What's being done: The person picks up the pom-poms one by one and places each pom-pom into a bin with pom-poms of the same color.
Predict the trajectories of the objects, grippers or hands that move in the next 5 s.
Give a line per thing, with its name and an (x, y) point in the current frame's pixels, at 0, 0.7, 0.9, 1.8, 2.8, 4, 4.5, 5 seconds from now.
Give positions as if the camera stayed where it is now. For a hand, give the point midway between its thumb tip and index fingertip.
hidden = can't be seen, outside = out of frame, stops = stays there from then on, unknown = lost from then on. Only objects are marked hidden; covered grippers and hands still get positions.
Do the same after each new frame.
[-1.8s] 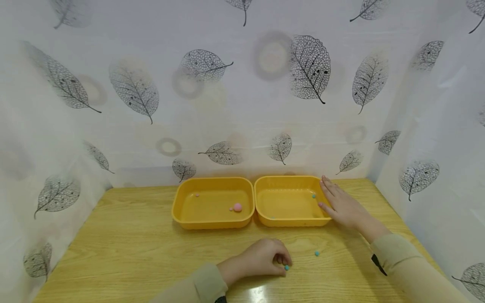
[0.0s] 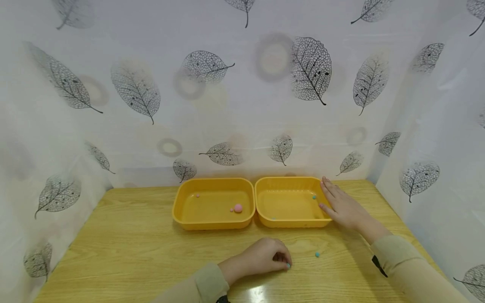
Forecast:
small blue pom-pom: (289, 266) (293, 252) (293, 247) (284, 214) (277, 199) hidden hidden hidden
left hand: (290, 268) (293, 252) (294, 248) (286, 214) (279, 199) (291, 210) (305, 224) (312, 235)

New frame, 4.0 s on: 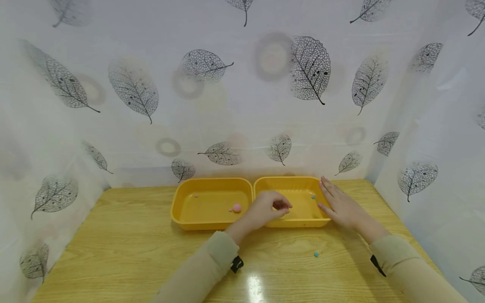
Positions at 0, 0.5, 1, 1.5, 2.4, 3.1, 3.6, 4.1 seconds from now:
left hand: (290, 210) (304, 224) (311, 234) (315, 245) (317, 255) stops

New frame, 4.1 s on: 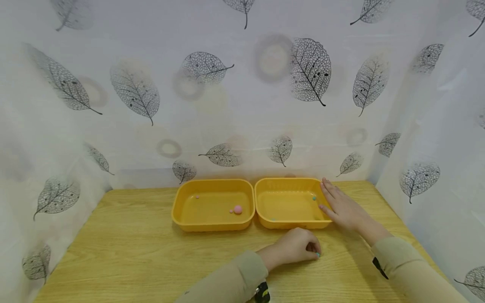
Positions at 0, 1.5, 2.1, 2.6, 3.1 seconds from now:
small blue pom-pom: (318, 255) (301, 203) (285, 190) (278, 206) (278, 206)
left hand: (320, 258) (304, 203) (288, 190) (284, 188) (283, 187)

